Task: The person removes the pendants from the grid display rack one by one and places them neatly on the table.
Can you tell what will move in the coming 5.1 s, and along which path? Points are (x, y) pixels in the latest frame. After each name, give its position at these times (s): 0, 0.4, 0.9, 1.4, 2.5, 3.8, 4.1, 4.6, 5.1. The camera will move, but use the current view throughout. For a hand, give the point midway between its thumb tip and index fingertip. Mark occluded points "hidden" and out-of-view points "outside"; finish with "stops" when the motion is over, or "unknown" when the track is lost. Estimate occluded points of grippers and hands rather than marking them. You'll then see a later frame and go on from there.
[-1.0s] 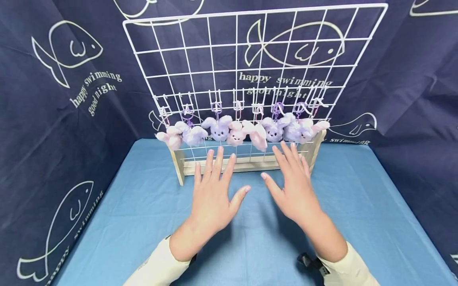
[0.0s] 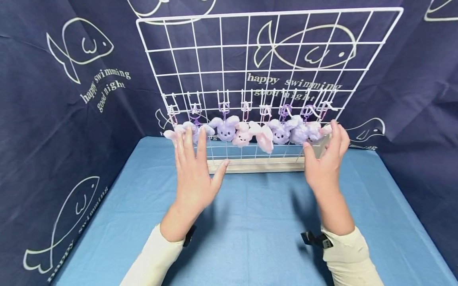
pink plush bunny pendant: (316, 131) (316, 132) (307, 137) (307, 141) (319, 156) (298, 189) (290, 195) (298, 210) (301, 215)
left hand: (219, 145) (190, 128) (162, 118) (165, 115) (177, 124) (179, 126) stops
right hand: (324, 131) (337, 132) (334, 132) (337, 128) (334, 127) (301, 160) (296, 167) (292, 186) (292, 192)

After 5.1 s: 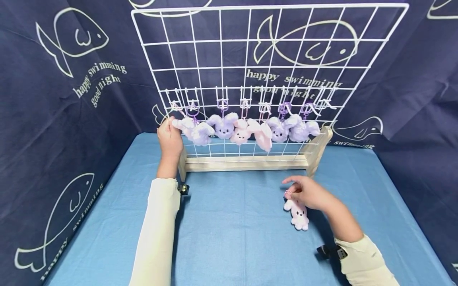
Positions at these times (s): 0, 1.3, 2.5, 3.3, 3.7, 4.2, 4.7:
purple plush bunny pendant: (302, 130) (302, 130) (303, 136) (310, 145) (310, 146) (315, 148) (309, 150)
right hand: (290, 191) (302, 149) (308, 136) (312, 137) (316, 135) (320, 137) (314, 142)

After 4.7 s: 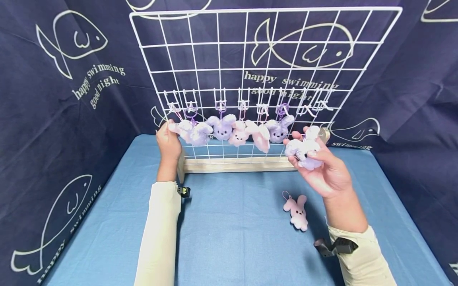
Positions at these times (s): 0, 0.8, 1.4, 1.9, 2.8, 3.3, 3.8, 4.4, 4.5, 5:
purple plush bunny pendant: (305, 151) (298, 158) (295, 164) (288, 168) (282, 174) (277, 184) (277, 194) (277, 208) (277, 209) (279, 215)
right hand: (311, 143) (302, 148) (298, 152) (294, 153) (288, 165) (284, 175) (282, 184) (278, 198) (279, 200) (281, 206)

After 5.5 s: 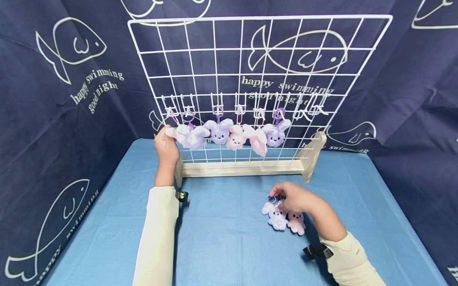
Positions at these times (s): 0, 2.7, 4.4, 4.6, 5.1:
purple plush bunny pendant: (276, 134) (291, 145) (268, 166) (264, 173) (261, 185)
right hand: (279, 204) (295, 140) (271, 162) (267, 169) (264, 183)

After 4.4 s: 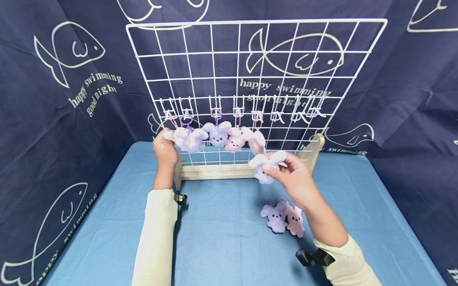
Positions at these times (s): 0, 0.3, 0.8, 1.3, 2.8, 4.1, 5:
purple plush bunny pendant: (266, 168) (263, 175) (260, 188) (261, 212) (255, 220) stops
pink plush bunny pendant: (256, 142) (256, 142) (256, 142) (256, 142) (256, 142) (258, 158) (260, 161)
right hand: (269, 164) (266, 171) (263, 185) (264, 201) (265, 163) (260, 157) (262, 155)

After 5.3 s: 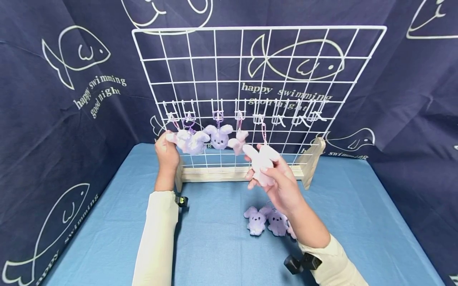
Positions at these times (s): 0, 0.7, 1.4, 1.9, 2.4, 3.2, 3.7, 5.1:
pink plush bunny pendant: (262, 164) (261, 165) (261, 166) (259, 167) (254, 172) (239, 205) (246, 198) (236, 201)
right hand: (264, 158) (262, 159) (261, 160) (260, 162) (255, 166) (241, 207) (255, 199) (241, 198)

